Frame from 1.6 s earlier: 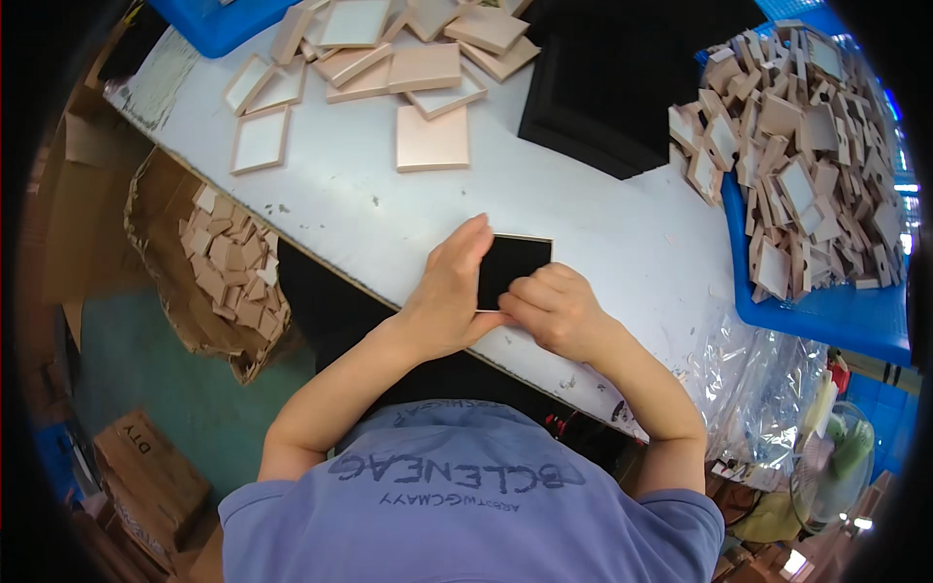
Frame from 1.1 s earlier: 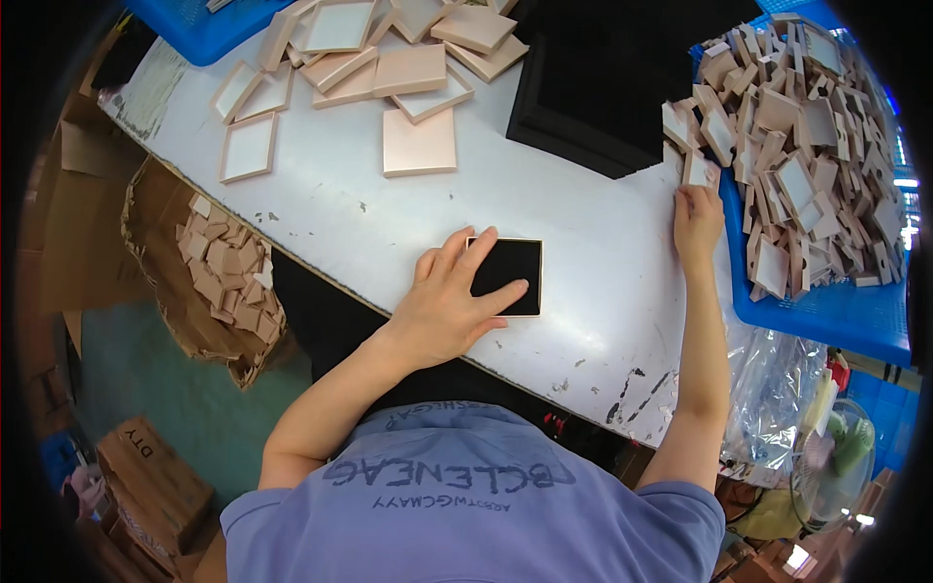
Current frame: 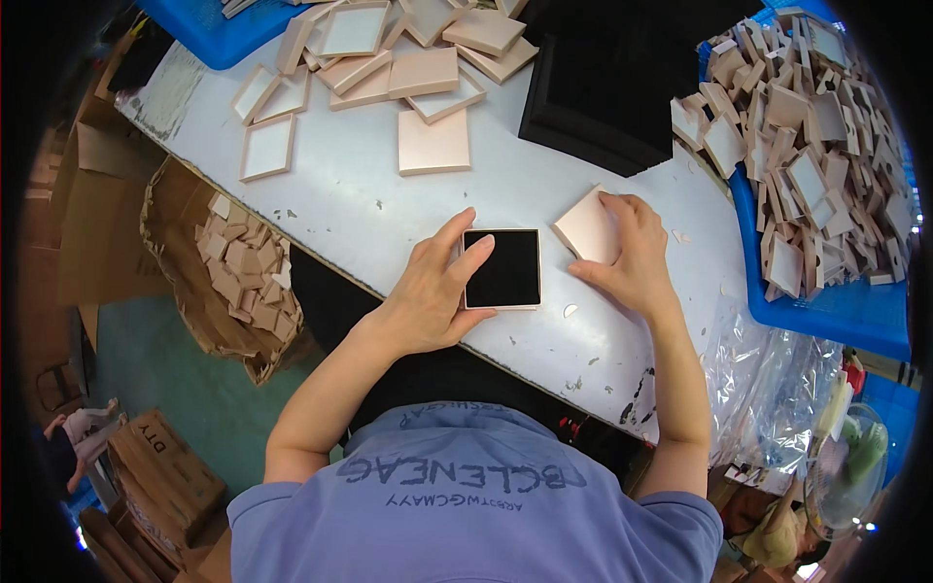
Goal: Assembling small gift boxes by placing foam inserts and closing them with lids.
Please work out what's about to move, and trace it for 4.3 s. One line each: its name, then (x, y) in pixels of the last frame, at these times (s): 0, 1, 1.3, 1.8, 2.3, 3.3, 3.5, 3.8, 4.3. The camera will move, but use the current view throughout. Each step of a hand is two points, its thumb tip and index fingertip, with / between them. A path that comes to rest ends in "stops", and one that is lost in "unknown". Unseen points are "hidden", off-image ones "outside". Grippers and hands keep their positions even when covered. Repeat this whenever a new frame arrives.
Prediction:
pink box lid: (590, 229) (518, 269) (518, 269) (518, 269) hidden hidden hidden hidden hidden
pink box base: (434, 141) (434, 141) (449, 145) (519, 250) (523, 268) (518, 279) (498, 279) (493, 258) (466, 255)
black foam insert: hidden hidden hidden (722, 54) (520, 266) (506, 291) (492, 279) hidden hidden
pink box lid: hidden hidden hidden hidden hidden (531, 238) (513, 230) (495, 247) (479, 252)
left hand: (486, 311)/(491, 238) (487, 275)/(491, 189) (461, 171)/(453, 111) (507, 302)/(512, 226) (508, 315)/(501, 213) (493, 307)/(500, 248) (473, 298)/(469, 211) (473, 289)/(485, 199) (453, 289)/(483, 216)
right hand: (577, 265)/(605, 205) (544, 275)/(540, 216) (678, 76)/(687, 52) (736, 76)/(736, 71) (549, 308)/(532, 293) (576, 257)/(579, 227) (527, 244)/(540, 200) (485, 284)/(496, 239) (474, 305)/(497, 232)

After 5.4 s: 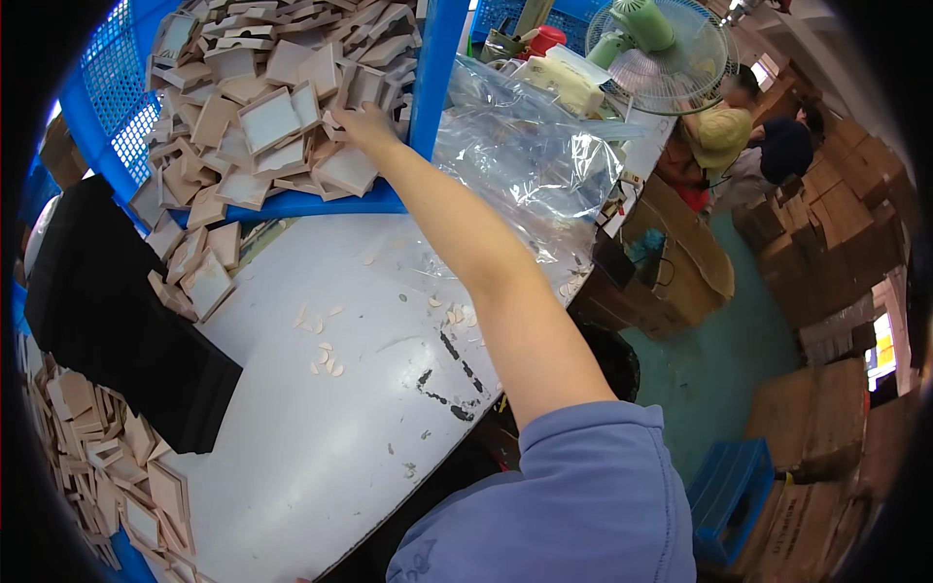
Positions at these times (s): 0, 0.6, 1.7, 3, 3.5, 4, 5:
pink box base: outside outside outside (310, 505) (314, 511) (324, 504) (328, 495)
pink box lid: hidden hidden (278, 429) (278, 429) (278, 429) (290, 454) (324, 493)
bunch of pink box lids: (284, 134) (259, 160) (197, 371) (234, 379) stops
left hand: (294, 580)/outside (287, 565)/(263, 567) (235, 567)/(221, 566) (351, 520)/(304, 523) (353, 517)/(271, 506) (358, 523)/(310, 502) (282, 538)/(240, 532)
right hand: (331, 110)/(350, 114) (278, 168)/(303, 130) (270, 381)/(264, 372) (349, 504)/(340, 508) (351, 504)/(335, 504) (331, 472)/(264, 444) (148, 329)/(135, 316)

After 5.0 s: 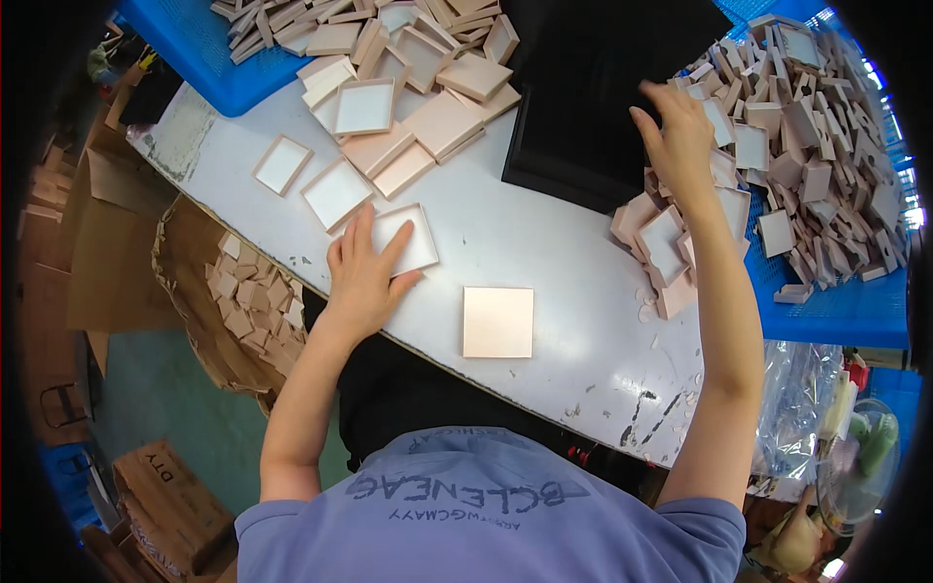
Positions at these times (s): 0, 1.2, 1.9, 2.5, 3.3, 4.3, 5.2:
pink box base: (404, 242) (507, 317) (502, 329) (505, 326) hidden hidden hidden
pink box lid: hidden (703, 242) (502, 325) (507, 323) hidden hidden hidden
pink box base: (338, 194) (338, 194) (338, 194) (337, 193) (522, 324) (493, 302) (502, 311)
black foam insert: hidden hidden hidden hidden (548, 240) (490, 298) (498, 306)
pink box lid: hidden (635, 224) (635, 224) (635, 224) (635, 224) (635, 224) (610, 204)
left hand: (410, 274)/(402, 222) (505, 359)/(521, 321) (497, 374)/(512, 294) (349, 227)/(330, 205) (514, 369)/(492, 349) (469, 326)/(486, 272) (480, 347)/(513, 287)
right hand: (637, 105)/(642, 87) (655, 278)/(669, 258) (516, 325)/(525, 276) (630, 114)/(643, 87) (579, 255)/(572, 249) (553, 270)/(568, 251) (594, 243)/(628, 198)

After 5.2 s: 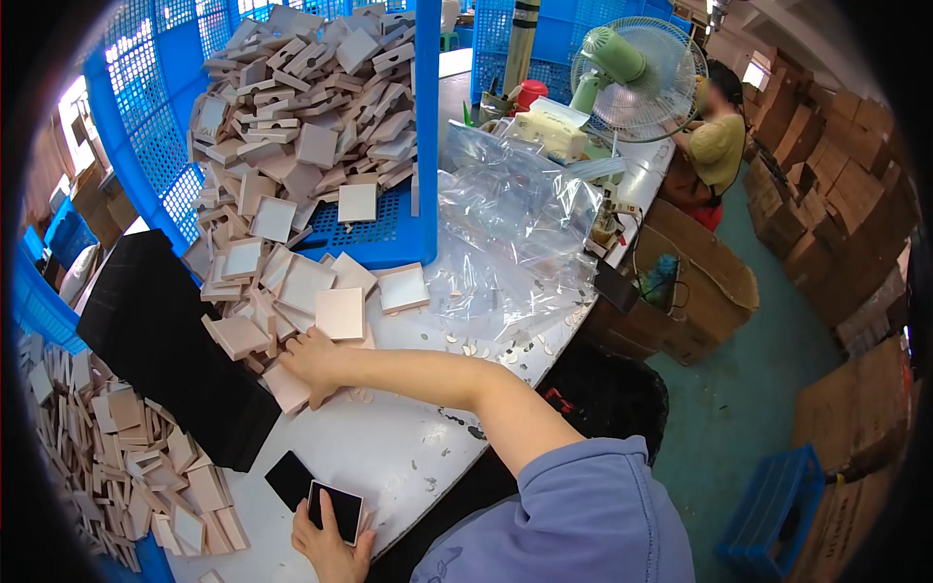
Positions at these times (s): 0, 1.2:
left hand: (367, 533)/(322, 497) (353, 530)/(347, 508)

